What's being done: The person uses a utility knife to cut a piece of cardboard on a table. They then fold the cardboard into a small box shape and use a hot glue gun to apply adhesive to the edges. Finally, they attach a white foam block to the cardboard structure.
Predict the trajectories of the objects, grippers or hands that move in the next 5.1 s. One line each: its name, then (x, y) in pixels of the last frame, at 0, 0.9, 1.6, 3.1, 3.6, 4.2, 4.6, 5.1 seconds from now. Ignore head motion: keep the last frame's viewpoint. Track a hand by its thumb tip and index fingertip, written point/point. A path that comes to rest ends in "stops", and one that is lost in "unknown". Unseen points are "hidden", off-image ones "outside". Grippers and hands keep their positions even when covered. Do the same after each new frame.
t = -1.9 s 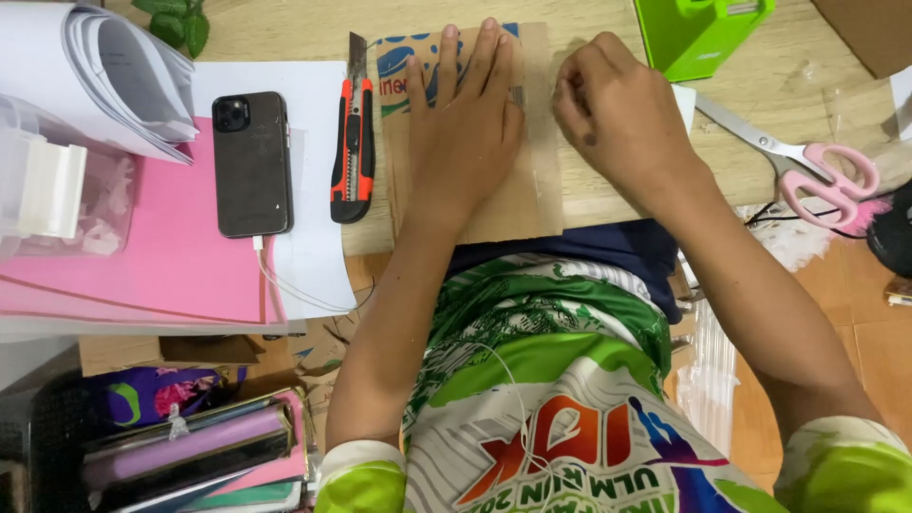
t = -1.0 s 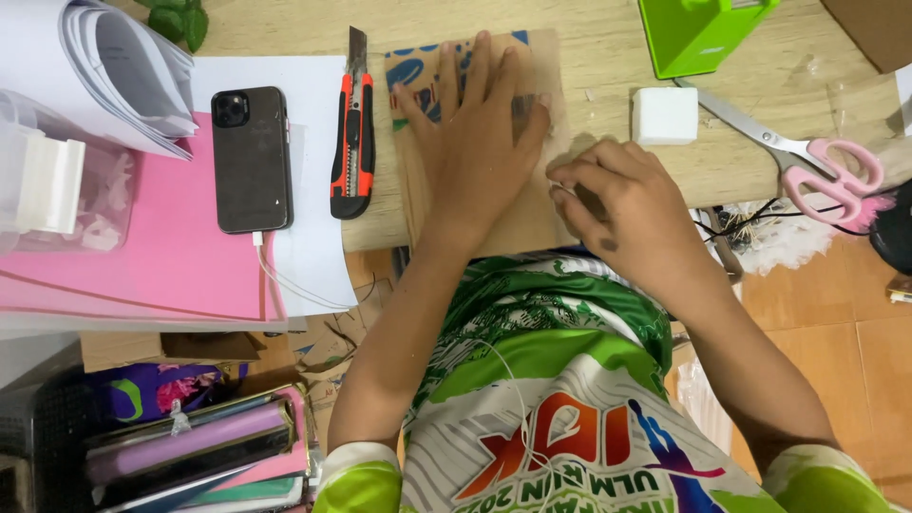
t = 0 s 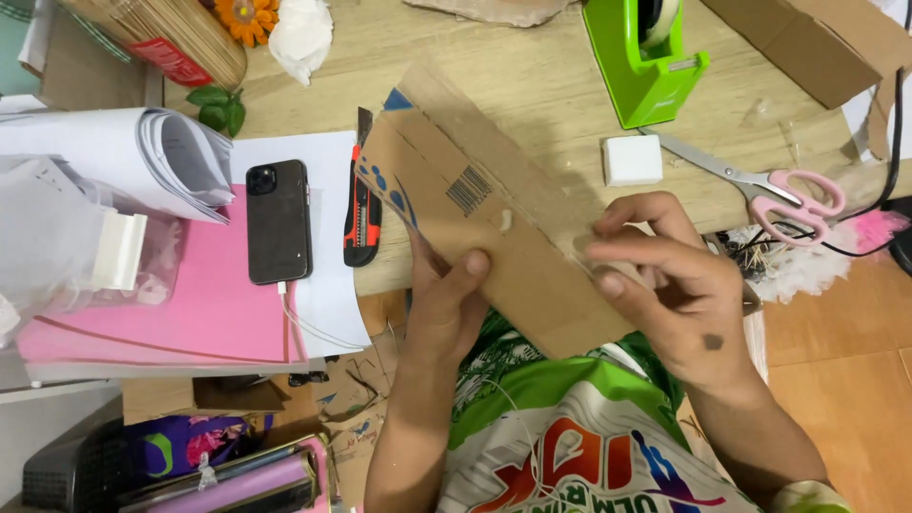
brown cardboard sheet with blue print: (492, 221) (550, 154) (549, 143) (535, 125) (555, 127) (532, 117) (540, 120) (518, 106)
left hand: (479, 257)/(439, 180) (563, 270)/(508, 207) (550, 240)/(534, 199) (559, 220)/(531, 169) (578, 254)/(548, 177) (536, 214)/(531, 163) (552, 222)/(533, 160) (505, 211)/(503, 148)
right hand: (600, 277)/(590, 251) (560, 271)/(561, 254) (573, 239)/(577, 246) (570, 222)/(571, 229) (587, 257)/(584, 245) (560, 245)/(561, 232) (565, 240)/(564, 238) (618, 133)/(614, 130)

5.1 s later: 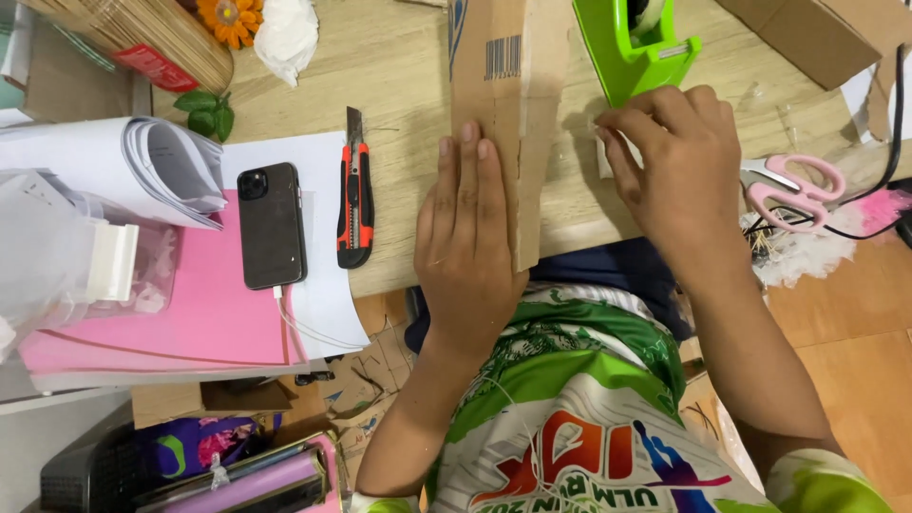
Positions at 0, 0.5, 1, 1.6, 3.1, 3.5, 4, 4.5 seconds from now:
brown cardboard sheet with blue print: (502, 103) (556, 120) (559, 129) (539, 132) (528, 135) stops
left hand: (494, 210)/(488, 147) (538, 220)/(541, 179) (555, 232)/(553, 190) (536, 226)/(535, 187) (523, 232)/(526, 190) (528, 235)/(534, 192) (523, 234)/(530, 194) (519, 240)/(528, 195)
right hand: (608, 125)/(604, 122) (586, 170)/(590, 166) (584, 183)/(593, 187) (572, 169)/(576, 165) (559, 154)/(562, 146) (566, 139)/(578, 148) (570, 136)/(568, 143) (564, 128)/(566, 131)

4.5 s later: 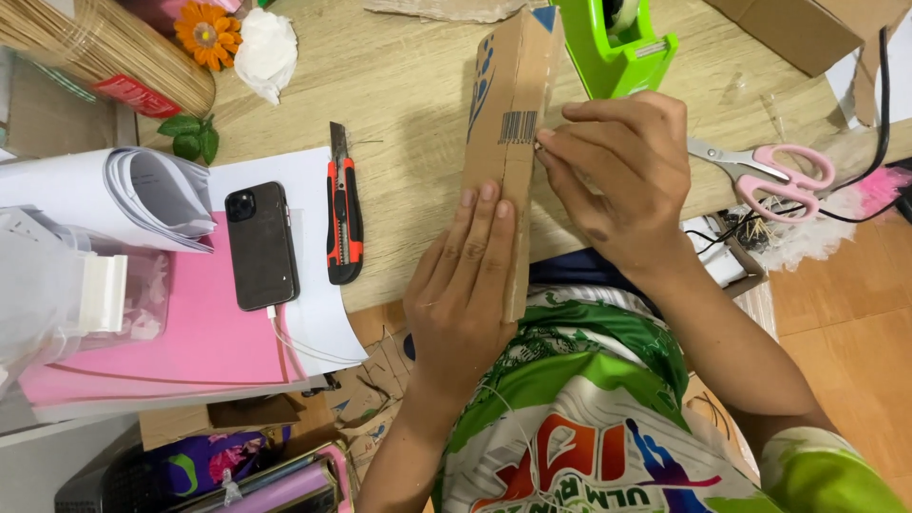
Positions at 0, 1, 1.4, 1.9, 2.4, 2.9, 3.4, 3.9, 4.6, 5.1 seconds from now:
brown cardboard sheet with blue print: (506, 150) (504, 154) (511, 154) (498, 155) (463, 145) (520, 163) (508, 167) (489, 163) (487, 159) (492, 155)
left hand: (504, 252)/(509, 207) (505, 252)/(513, 208) (503, 255)/(513, 209) (507, 249)/(513, 208) (453, 244)/(459, 195) (523, 273)/(454, 179) (470, 255)/(468, 223) (495, 263)/(474, 225) (456, 203)/(452, 167) (442, 243)/(450, 229)
right hand: (541, 137)/(543, 140) (552, 113)/(552, 132) (562, 109)/(561, 115) (546, 107)/(546, 119) (549, 110)/(563, 128) (474, 175)/(472, 169) (458, 191)/(447, 157) (429, 148)/(410, 111) (431, 129)/(407, 107) (433, 122)/(407, 102)

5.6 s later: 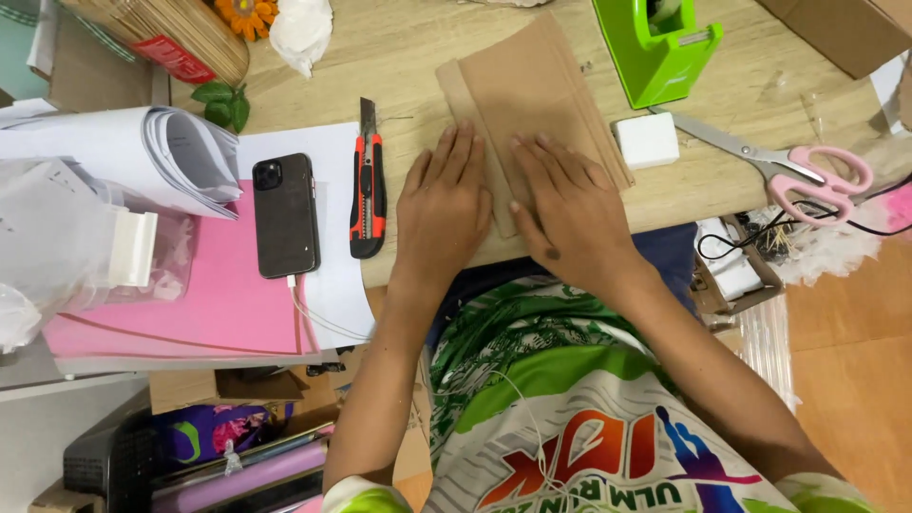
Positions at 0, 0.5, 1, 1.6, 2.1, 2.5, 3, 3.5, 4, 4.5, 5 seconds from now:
brown cardboard sheet with blue print: (536, 125) (534, 121) (543, 118) (537, 124) (529, 128) (493, 152) (489, 154) (488, 155) (488, 153) (488, 157) (481, 165)
orange and black utility knife: (368, 182) (368, 182) (368, 182) (368, 182) (383, 168) (489, 291) (446, 276) (428, 280) (483, 288) (486, 283) (414, 288)
white foam block: (646, 141) (646, 141) (646, 141) (646, 141) (646, 141) (626, 119) (620, 115) stops
left hand: (473, 180)/(481, 139) (497, 240)/(509, 198) (449, 102)/(455, 57) (491, 162)/(494, 128) (398, 179)/(386, 150) (494, 310)/(501, 275) (458, 289)/(456, 255) (413, 272)/(420, 248) (484, 286)/(488, 260) (482, 283)/(488, 254) (404, 286)/(400, 259)
right hand: (509, 200)/(512, 147) (512, 198)/(517, 172) (523, 205)/(506, 176) (513, 201)/(513, 174) (496, 253)/(509, 221) (535, 243)/(537, 245) (534, 236)/(541, 243) (541, 235)/(536, 240) (539, 236)/(540, 244) (546, 230)/(553, 246) (544, 244)/(526, 235)

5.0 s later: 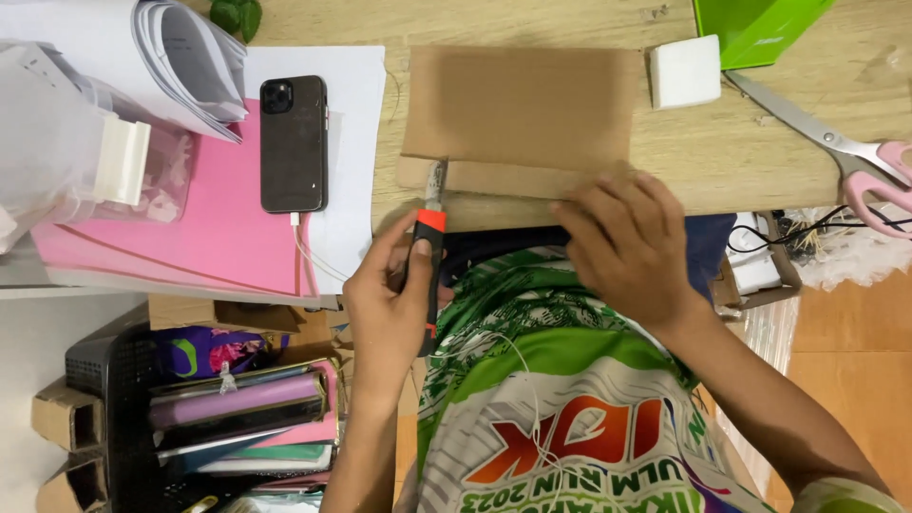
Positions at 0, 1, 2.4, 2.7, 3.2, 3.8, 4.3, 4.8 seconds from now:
orange and black utility knife: (426, 251) (476, 245) (414, 244) (473, 245) (483, 244) (418, 243) (392, 241) (409, 248)
left hand: (416, 248)/(414, 218) (477, 270)/(485, 229) (420, 259)/(419, 217) (468, 275)/(478, 230) (474, 273)/(491, 222) (430, 272)/(425, 225) (398, 261)/(391, 214) (412, 258)/(409, 219)
right hand: (574, 221)/(557, 209) (530, 213)/(509, 194) (529, 218)/(517, 195) (528, 219)/(516, 192) (517, 220)/(525, 195) (520, 221)/(538, 207) (522, 216)/(538, 206) (524, 217)/(531, 211)

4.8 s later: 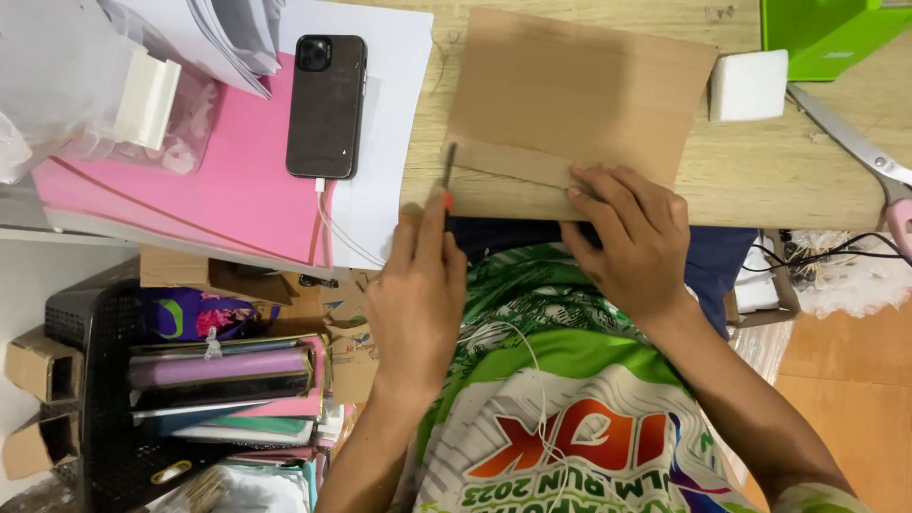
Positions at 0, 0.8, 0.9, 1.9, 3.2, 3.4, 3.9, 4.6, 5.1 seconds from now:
brown cardboard sheet with blue print: (579, 107) (529, 104) (534, 108) (544, 109) (562, 94) (565, 94) (587, 80) (576, 93) (575, 94)
orange and black utility knife: (443, 224) (427, 218) (435, 219) (460, 217) (538, 242) (543, 246) (524, 228) (535, 240) (528, 232)
left hand: (443, 235)/(445, 194) (432, 229)/(421, 188) (437, 233)/(428, 189) (464, 228)/(459, 188) (534, 258)/(545, 218) (539, 268)/(552, 224) (521, 244)/(531, 206) (531, 254)/(539, 214) (524, 245)/(534, 209)
right hand: (561, 205)/(571, 199) (600, 202)/(604, 189) (602, 203)/(600, 196) (600, 214)/(596, 202) (591, 219)/(613, 214) (593, 224)/(626, 212) (585, 233)/(620, 168) (508, 133)/(495, 61) (509, 136)/(499, 64)

